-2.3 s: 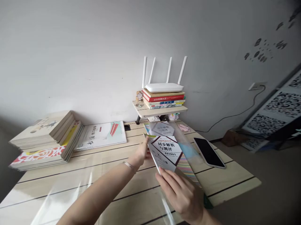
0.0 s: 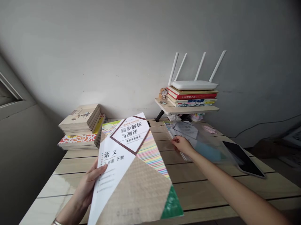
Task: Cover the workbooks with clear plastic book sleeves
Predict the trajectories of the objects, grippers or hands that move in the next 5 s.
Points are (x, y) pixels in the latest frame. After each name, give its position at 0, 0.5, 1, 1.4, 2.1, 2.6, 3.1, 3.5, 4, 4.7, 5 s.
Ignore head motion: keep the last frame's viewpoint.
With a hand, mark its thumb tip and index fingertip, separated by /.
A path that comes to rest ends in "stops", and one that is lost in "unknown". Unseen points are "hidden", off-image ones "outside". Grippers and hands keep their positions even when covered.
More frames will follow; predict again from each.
Chinese workbook with striped white and tan cover: (132, 172) (165, 175) (187, 172) (191, 169) (173, 170) (175, 174) (169, 174) (168, 175) (170, 177) (167, 178) (165, 175)
clear plastic book sleeve: (71, 187) (71, 187) (102, 194) (103, 192) (104, 194) (105, 194) (109, 185) (109, 187) (110, 191) (114, 184) (112, 182)
clear plastic book sleeve: (207, 147) (195, 145) stops
left hand: (110, 167)/(106, 153) (144, 171)/(141, 158) (99, 180)/(91, 169) (101, 181)/(94, 173) (105, 181)/(92, 174) (105, 187)/(109, 179) (97, 164)/(99, 153) (96, 169)/(97, 158) (93, 184)/(99, 166) (149, 196)/(147, 168) (147, 200)/(146, 170)
right hand: (170, 141)/(172, 142) (173, 152)/(167, 151) (190, 152)/(188, 146) (197, 150)/(195, 145) (174, 151)/(173, 149) (174, 155)/(173, 154) (172, 158)/(172, 159) (171, 158)/(174, 161) (173, 159)/(174, 160) (164, 144)/(165, 141) (144, 128)/(146, 129)

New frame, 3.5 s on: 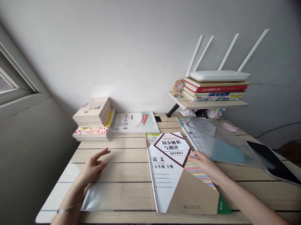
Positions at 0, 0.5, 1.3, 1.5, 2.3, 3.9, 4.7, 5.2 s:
Chinese workbook with striped white and tan cover: (181, 172) (184, 174) (181, 175) (180, 171) (171, 164) (165, 166) (165, 166) (181, 175)
clear plastic book sleeve: (121, 178) (122, 182) (126, 176) (124, 174) (121, 176) (123, 185) stops
sleeved white calligraphy workbooks: (135, 122) (135, 122) (135, 122) (135, 122) hidden (93, 107) (91, 107) (91, 105)
left hand: (109, 161)/(109, 150) (107, 174)/(111, 158) (162, 191)/(160, 164) (160, 194)/(159, 165) (164, 195)/(159, 166) (69, 113)/(62, 114) (68, 114)/(70, 118) (140, 164)/(144, 161)
right hand: (186, 155)/(189, 158) (187, 155)/(189, 157) (178, 140)/(178, 137) (156, 122)/(157, 124) unknown

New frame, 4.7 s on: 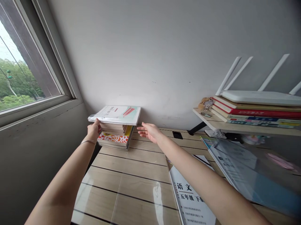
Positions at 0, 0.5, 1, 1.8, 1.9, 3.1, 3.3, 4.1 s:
Chinese workbook with striped white and tan cover: (193, 194) (212, 209) (210, 209) (213, 213) (213, 214) (219, 184) (219, 182) (219, 187)
clear plastic book sleeve: (139, 197) (139, 197) (143, 190) (139, 201) (140, 203) (153, 189) (153, 189) (150, 189)
left hand: (98, 119)/(98, 122) (165, 184)/(168, 180) outside/(181, 190) outside/(185, 202) outside/(185, 203) (196, 195)/(184, 169) stops
right hand: (141, 123)/(141, 125) (213, 167)/(210, 168) (226, 192)/(232, 196) (231, 196)/(246, 210) (230, 196)/(232, 201) (227, 170)/(232, 175) (228, 171)/(240, 178) unknown

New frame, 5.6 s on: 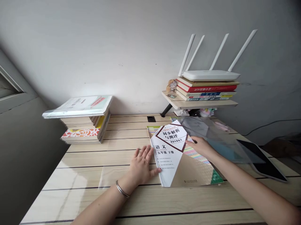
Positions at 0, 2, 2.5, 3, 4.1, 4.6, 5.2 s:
Chinese workbook with striped white and tan cover: (180, 154) (153, 180) (147, 180) (144, 179) (145, 173) (146, 169) (144, 169)
clear plastic book sleeve: (126, 174) (144, 143) (146, 140) (144, 141) (141, 130) (141, 124) (137, 128)
left hand: (161, 170)/(154, 149) (145, 151)/(149, 144) (133, 151)/(136, 146) (125, 148)/(129, 146) (121, 129)/(118, 130) (124, 128)/(119, 126) (120, 136)/(119, 128)

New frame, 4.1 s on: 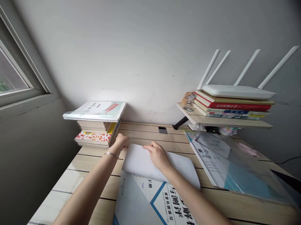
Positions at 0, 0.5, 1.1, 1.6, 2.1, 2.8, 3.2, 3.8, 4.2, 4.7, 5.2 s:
Chinese workbook with striped white and tan cover: (155, 191) (157, 187) (156, 187) (157, 187) (159, 186) stops
clear plastic book sleeve: (153, 141) (154, 135) (150, 139) (150, 139) (149, 140) (154, 142) (156, 141) (154, 142) (156, 144) stops
left hand: (131, 137)/(128, 137) (136, 137)/(131, 134) (132, 145)/(131, 136) (135, 145)/(131, 138) (132, 146)/(125, 135) (133, 148)/(126, 138) (133, 147)/(128, 145) (129, 146)/(128, 150) (128, 146)/(126, 150) (129, 148)/(128, 152) (131, 147)/(128, 148)
right hand: (149, 149)/(142, 148) (150, 148)/(142, 145) (153, 152)/(143, 147) (151, 151)/(142, 145) (174, 149)/(177, 143) (184, 147)/(183, 141) (192, 151)/(188, 144) (185, 151)/(182, 142) (184, 153)/(184, 156) (181, 151)/(182, 155) (182, 150)/(183, 153)

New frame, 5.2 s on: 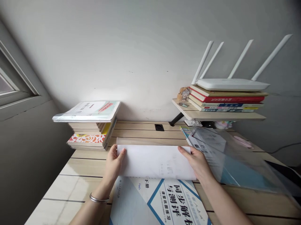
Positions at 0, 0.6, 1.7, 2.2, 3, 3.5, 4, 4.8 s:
Chinese workbook with striped white and tan cover: (158, 186) (159, 185) (157, 184) (159, 184) (159, 184) (157, 183) (157, 186) (166, 187)
clear plastic book sleeve: (153, 142) (151, 135) (147, 135) (151, 133) (151, 132) (147, 133) (152, 138) (161, 143)
left hand: (126, 148)/(123, 148) (127, 148)/(121, 144) (125, 148)/(117, 137) (125, 148)/(117, 137) (125, 147)/(119, 139) (124, 148)/(118, 139) (127, 135)/(125, 127) (174, 139)/(167, 148)
right hand: (178, 147)/(179, 150) (185, 146)/(188, 133) (186, 146)/(187, 149) (188, 146)/(191, 141) (191, 147)/(193, 139) (189, 148)/(189, 152) (187, 149)/(188, 155) (187, 151)/(188, 157)

